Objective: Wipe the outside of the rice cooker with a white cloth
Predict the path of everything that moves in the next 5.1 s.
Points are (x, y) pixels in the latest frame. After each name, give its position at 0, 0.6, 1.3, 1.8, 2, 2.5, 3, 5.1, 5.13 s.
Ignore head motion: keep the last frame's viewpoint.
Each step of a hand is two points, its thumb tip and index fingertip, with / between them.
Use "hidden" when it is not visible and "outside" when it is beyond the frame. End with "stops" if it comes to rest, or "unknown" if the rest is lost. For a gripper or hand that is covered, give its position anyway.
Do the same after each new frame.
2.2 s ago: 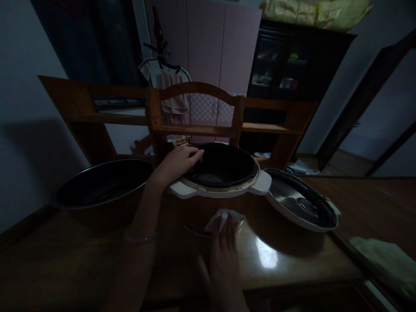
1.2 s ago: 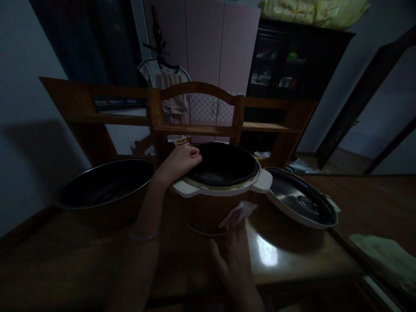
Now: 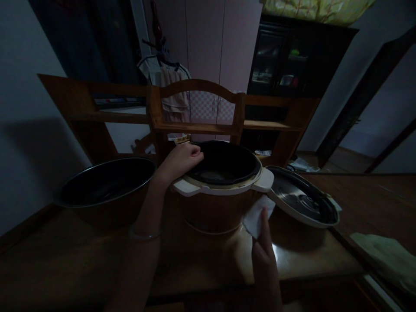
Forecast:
white cloth: (258, 215) (242, 208) (212, 231) (251, 224) (243, 219) (226, 229) (214, 235) (245, 246) (245, 246)
right hand: (252, 238)/(263, 212) (218, 231)/(243, 209) (194, 269)/(215, 234) (241, 238)/(262, 221) (231, 229)/(250, 214) (202, 246)/(230, 231) (193, 257)/(219, 238) (256, 235)/(245, 226) (256, 234)/(244, 226)

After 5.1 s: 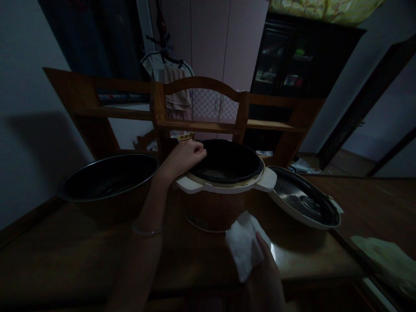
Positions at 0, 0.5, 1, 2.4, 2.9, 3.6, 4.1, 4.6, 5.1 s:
white cloth: (246, 244) (244, 240) hidden (251, 242) (263, 237) (229, 204) (232, 210) (234, 204) (233, 206)

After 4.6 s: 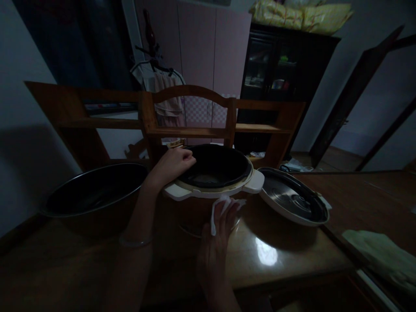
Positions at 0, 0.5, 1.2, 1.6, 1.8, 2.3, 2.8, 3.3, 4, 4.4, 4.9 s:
white cloth: (224, 207) (222, 210) (237, 212) (226, 215) (241, 216) (236, 216) (234, 217) (236, 219) stops
right hand: (204, 227)/(215, 204) (212, 229)/(221, 205) (231, 221)/(241, 200) (218, 231)/(227, 207) (238, 224)/(245, 205) (229, 226)/(239, 206) (227, 230)/(235, 207) (230, 230)/(238, 209) (235, 230)/(244, 212) stops

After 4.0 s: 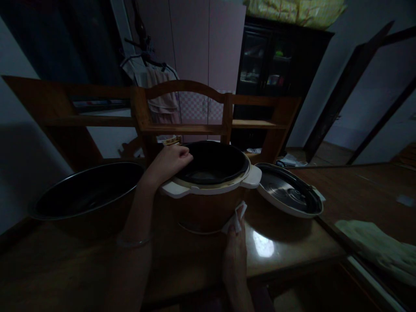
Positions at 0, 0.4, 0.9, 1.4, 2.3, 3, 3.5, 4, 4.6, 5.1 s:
white cloth: (238, 217) (238, 216) (238, 215) (229, 214) (222, 216) (220, 225) (235, 206) (221, 212) (222, 225) (224, 231)
right hand: (234, 225)/(243, 208) (236, 224)/(242, 207) (234, 222)/(241, 205) (220, 225)/(233, 204) (212, 237)/(223, 211) (214, 244)/(222, 216) (224, 217)/(234, 196) (209, 229)/(219, 206) (213, 246)/(217, 219) (218, 254)/(219, 227)

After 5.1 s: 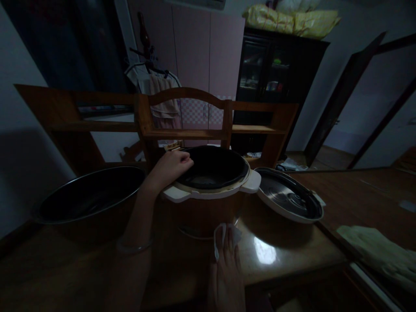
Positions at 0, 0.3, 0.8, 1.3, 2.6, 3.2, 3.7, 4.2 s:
white cloth: (224, 237) (229, 242) (245, 250) (247, 251) (250, 250) (269, 234) (242, 212) (215, 224)
right hand: (218, 260)/(218, 232) (224, 263)/(221, 238) (261, 237)/(247, 237) (255, 236)/(239, 233) (256, 235)/(247, 229) (279, 231)/(268, 224) (224, 230)/(219, 218) (201, 243)/(205, 218)

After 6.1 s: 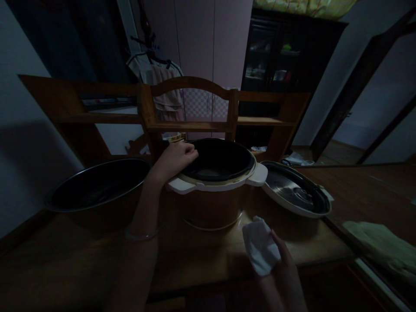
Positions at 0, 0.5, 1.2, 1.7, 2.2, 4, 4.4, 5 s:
white cloth: (261, 246) (252, 243) (249, 250) (248, 252) hidden (223, 223) (240, 229) (267, 240)
right hand: (268, 227)/(256, 221) (257, 229)/(246, 222) (254, 235)/(245, 224) (248, 237)/(243, 227) unknown

